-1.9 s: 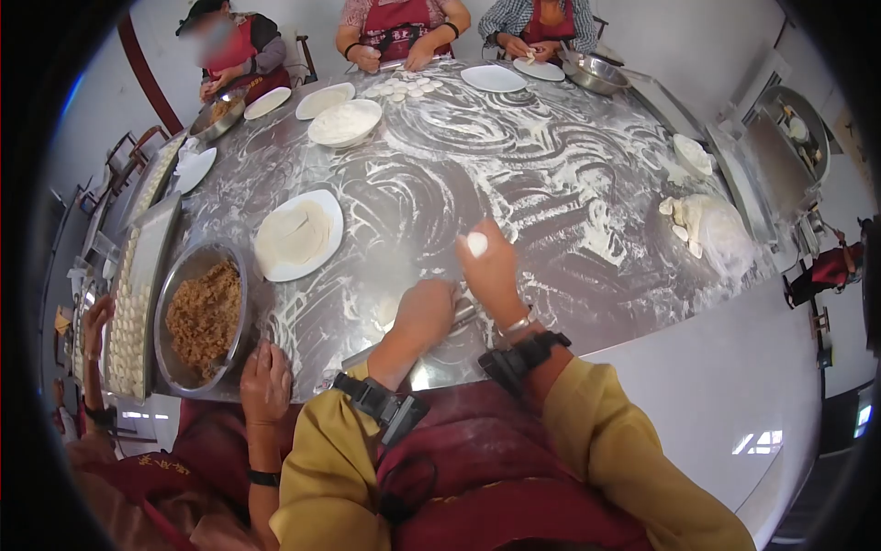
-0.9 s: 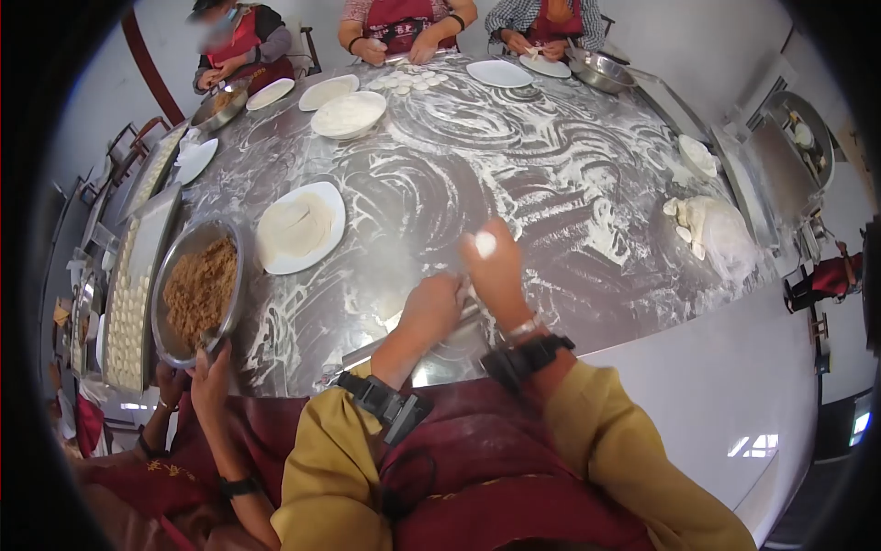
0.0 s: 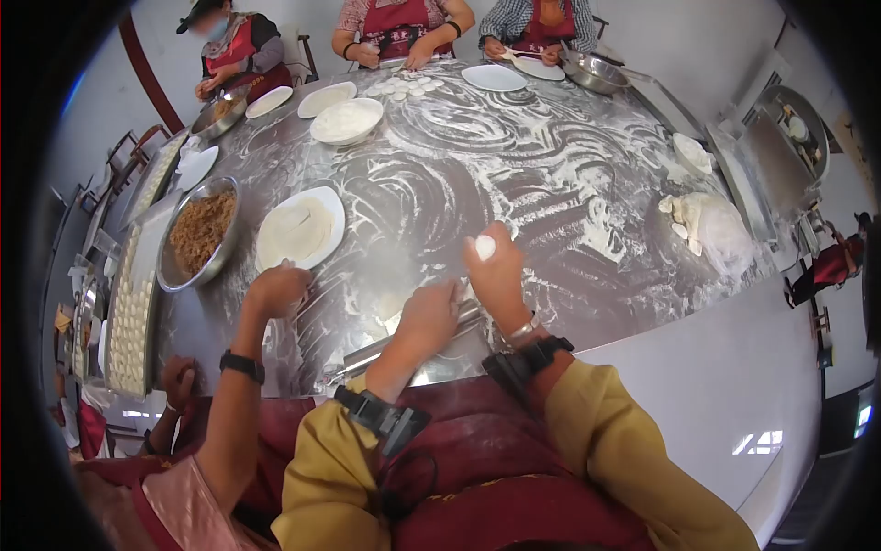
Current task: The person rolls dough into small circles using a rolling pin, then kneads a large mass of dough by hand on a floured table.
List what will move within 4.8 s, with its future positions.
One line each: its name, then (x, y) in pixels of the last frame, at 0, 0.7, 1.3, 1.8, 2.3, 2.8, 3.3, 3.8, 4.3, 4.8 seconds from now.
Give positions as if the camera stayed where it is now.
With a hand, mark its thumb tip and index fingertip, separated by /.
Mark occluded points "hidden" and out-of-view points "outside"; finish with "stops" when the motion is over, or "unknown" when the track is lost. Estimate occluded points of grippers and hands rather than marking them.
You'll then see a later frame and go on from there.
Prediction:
steel rolling pin with white-wrapped handle: (416, 339) (419, 346) (419, 365) (424, 370) (430, 364) (423, 367) (430, 366) (422, 359) (358, 277) (328, 284)
small round dough wrapper: (461, 292) (469, 298) (465, 327) (463, 335) (461, 337) (464, 338) (425, 283) (354, 212) stops
left hand: (453, 301)/(452, 294) (451, 304)/(453, 297) (456, 322)/(455, 313) (459, 324)/(453, 313) (455, 322)/(449, 316) (456, 320)/(452, 316) (400, 260)/(402, 256) (443, 364)/(442, 332) (379, 289)/(357, 268) (351, 293)/(328, 269)
right hand: (470, 246)/(483, 245) (480, 261)/(494, 262) (495, 296)/(508, 295) (498, 303)/(511, 301) (498, 306)/(508, 302) (500, 304)/(511, 300) (506, 321)/(517, 321) (495, 288)/(505, 291) (438, 349)/(431, 322) (448, 294)/(448, 262)

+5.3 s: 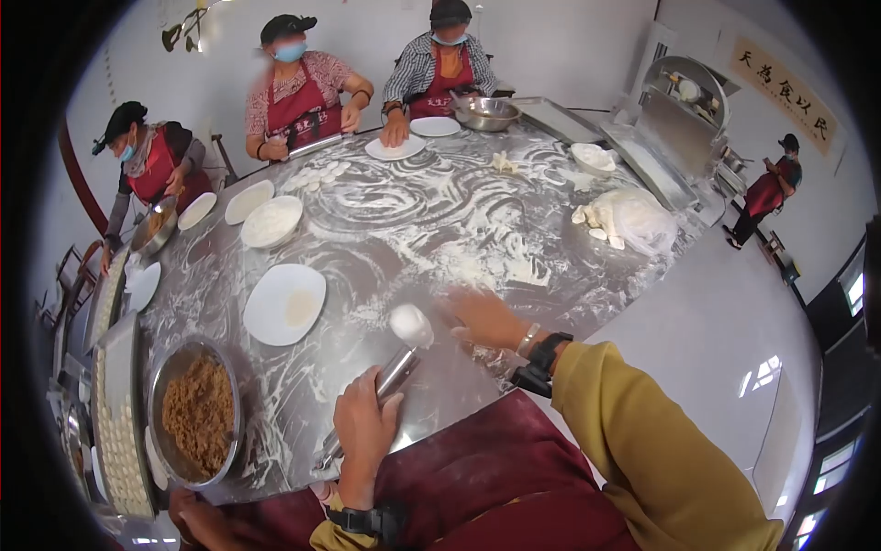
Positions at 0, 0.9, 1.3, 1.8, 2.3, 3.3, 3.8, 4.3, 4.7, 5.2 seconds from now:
left hand: (397, 396)/(376, 368) (399, 391)/(384, 364) (397, 398)/(384, 368) (398, 398)/(383, 375) (400, 393)/(383, 372) (399, 380)/(379, 363) (404, 379)/(389, 371) (409, 377)/(389, 368) (410, 378)/(389, 368) (350, 165)/(324, 124)
right hand: (453, 336)/(438, 304) (451, 273)/(448, 243) (490, 362)/(458, 331) (533, 304)/(529, 281) (539, 311)/(541, 293) (549, 310)/(545, 292) (547, 316)/(544, 302) stops

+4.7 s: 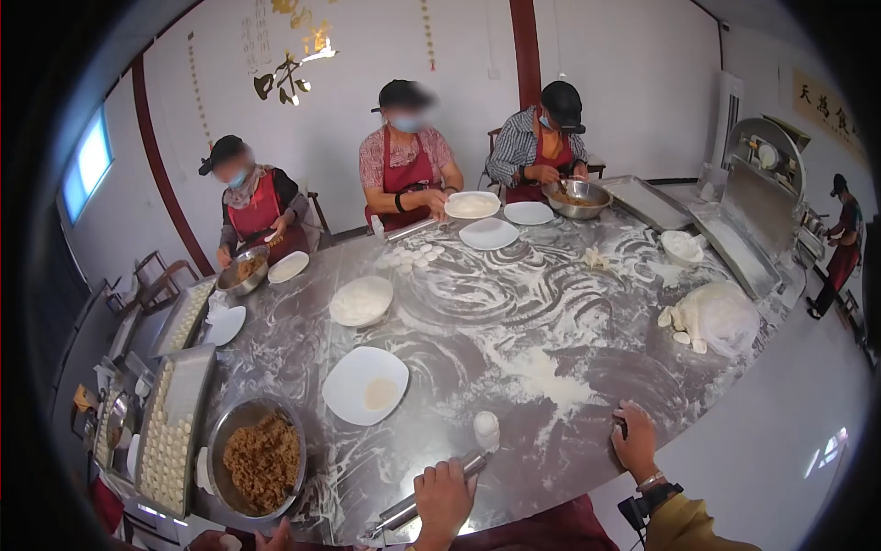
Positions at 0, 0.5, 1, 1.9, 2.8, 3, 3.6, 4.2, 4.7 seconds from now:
left hand: (474, 478)/(456, 467) (438, 284)/(413, 238) (461, 211)/(429, 177) (314, 466)/(215, 434) (238, 474)/(238, 454) (197, 484)/(203, 452) (533, 426)/(533, 419) (225, 529)/(219, 508) (357, 538)/(373, 516)

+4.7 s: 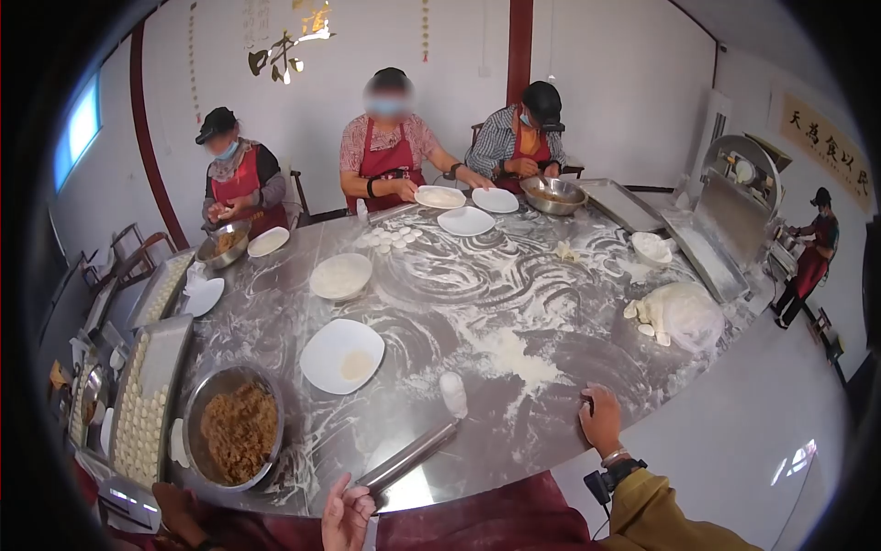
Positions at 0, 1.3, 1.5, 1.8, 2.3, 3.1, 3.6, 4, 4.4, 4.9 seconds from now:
left hand: (335, 503)/(350, 482) (446, 487)/(449, 469) stops

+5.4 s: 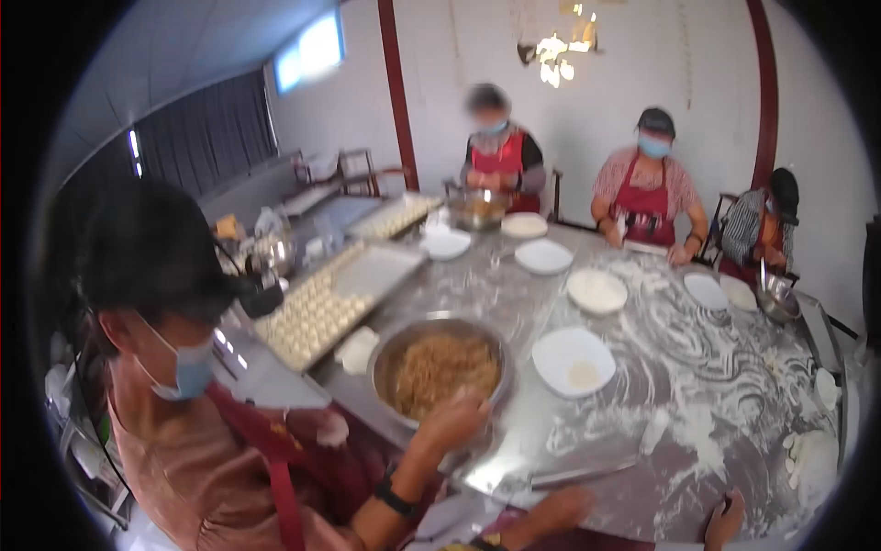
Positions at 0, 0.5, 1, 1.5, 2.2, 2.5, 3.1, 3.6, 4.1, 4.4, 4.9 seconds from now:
left hand: (582, 511)/(587, 505) (595, 506)/(601, 500) (609, 503)/(617, 497) (611, 504)/(619, 495) (604, 509)/(612, 499) (606, 508)/(612, 497) (606, 509)/(617, 497) (602, 505)/(608, 492) (611, 505)/(618, 496) stops
right hand: (721, 506)/(729, 495) (724, 506)/(731, 494) (723, 505)/(732, 492) (743, 424)/(759, 391) (713, 506)/(718, 497) (709, 501)/(717, 498) (709, 509)/(715, 501) stops

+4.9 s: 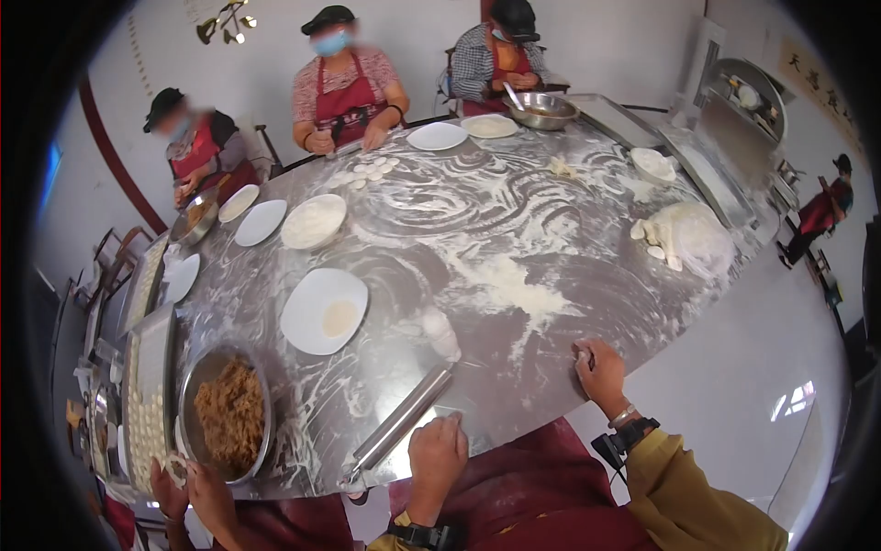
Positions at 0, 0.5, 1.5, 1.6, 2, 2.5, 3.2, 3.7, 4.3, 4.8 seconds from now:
clump of dough scraps: (563, 168) (563, 168) (563, 168) (563, 168) (563, 168) (563, 168) (563, 168) (563, 168) (553, 166) (638, 260)
left hand: (462, 428)/(462, 417) (247, 443)/(229, 423) (182, 301)/(200, 337) (192, 302)/(211, 322) (321, 346)/(372, 297) (525, 441)/(534, 409) (558, 364)/(568, 335) (548, 284)/(548, 261) (533, 248)/(528, 231) (526, 246)/(525, 232)
right hand: (587, 357)/(584, 347) (585, 353)/(581, 344) (585, 357)/(582, 351) (584, 357)/(582, 352) (584, 357)/(582, 352) (583, 358)/(584, 350) (623, 330)/(629, 308) (608, 257)/(612, 239) (548, 178)/(553, 159) (640, 248)/(639, 254)

